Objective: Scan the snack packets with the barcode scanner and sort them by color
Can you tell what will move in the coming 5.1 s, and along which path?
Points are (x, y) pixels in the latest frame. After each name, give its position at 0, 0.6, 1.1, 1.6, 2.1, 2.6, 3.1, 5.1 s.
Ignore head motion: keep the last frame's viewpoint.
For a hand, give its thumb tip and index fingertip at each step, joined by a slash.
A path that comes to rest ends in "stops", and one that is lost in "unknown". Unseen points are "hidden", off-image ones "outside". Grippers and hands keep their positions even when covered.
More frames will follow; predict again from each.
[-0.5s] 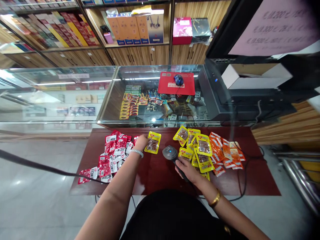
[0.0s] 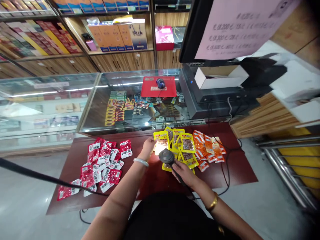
black barcode scanner: (168, 159) (184, 157) (178, 159) (153, 160) (147, 155) (152, 142) (149, 146) (154, 149)
yellow snack packet: (162, 142) (183, 142) (186, 146) stops
red and white snack packet: (126, 149) (126, 149) (126, 149) (126, 149) (138, 146) (147, 142) (155, 135) (155, 135)
red and white snack packet: hidden hidden hidden hidden (115, 155) (115, 155) (115, 155) (146, 143)
left hand: (159, 138)/(157, 142) (180, 139)/(178, 142) (156, 142)/(156, 142) (127, 153)/(118, 150) (139, 148)/(137, 147) (147, 145)/(147, 146) (135, 150)/(134, 147) (145, 147)/(144, 148)
right hand: (172, 164)/(170, 167) (189, 163)/(187, 168) (182, 165)/(182, 170) (157, 166)/(160, 170) (150, 162)/(153, 165) (155, 146)/(157, 152) (152, 149)/(154, 154) (158, 153)/(161, 160)

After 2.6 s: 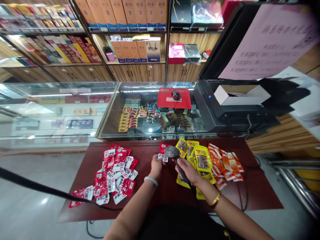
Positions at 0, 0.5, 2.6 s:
black barcode scanner: (174, 154) (169, 157) (176, 161)
red and white snack packet: (163, 153) (170, 146) (170, 146)
red and white snack packet: (131, 163) (131, 163) (161, 153)
left hand: (162, 156)/(162, 156) (150, 159)/(149, 156) (161, 157)/(159, 158)
right hand: (178, 159)/(177, 165) (174, 161)/(174, 167) (181, 167)/(181, 173)

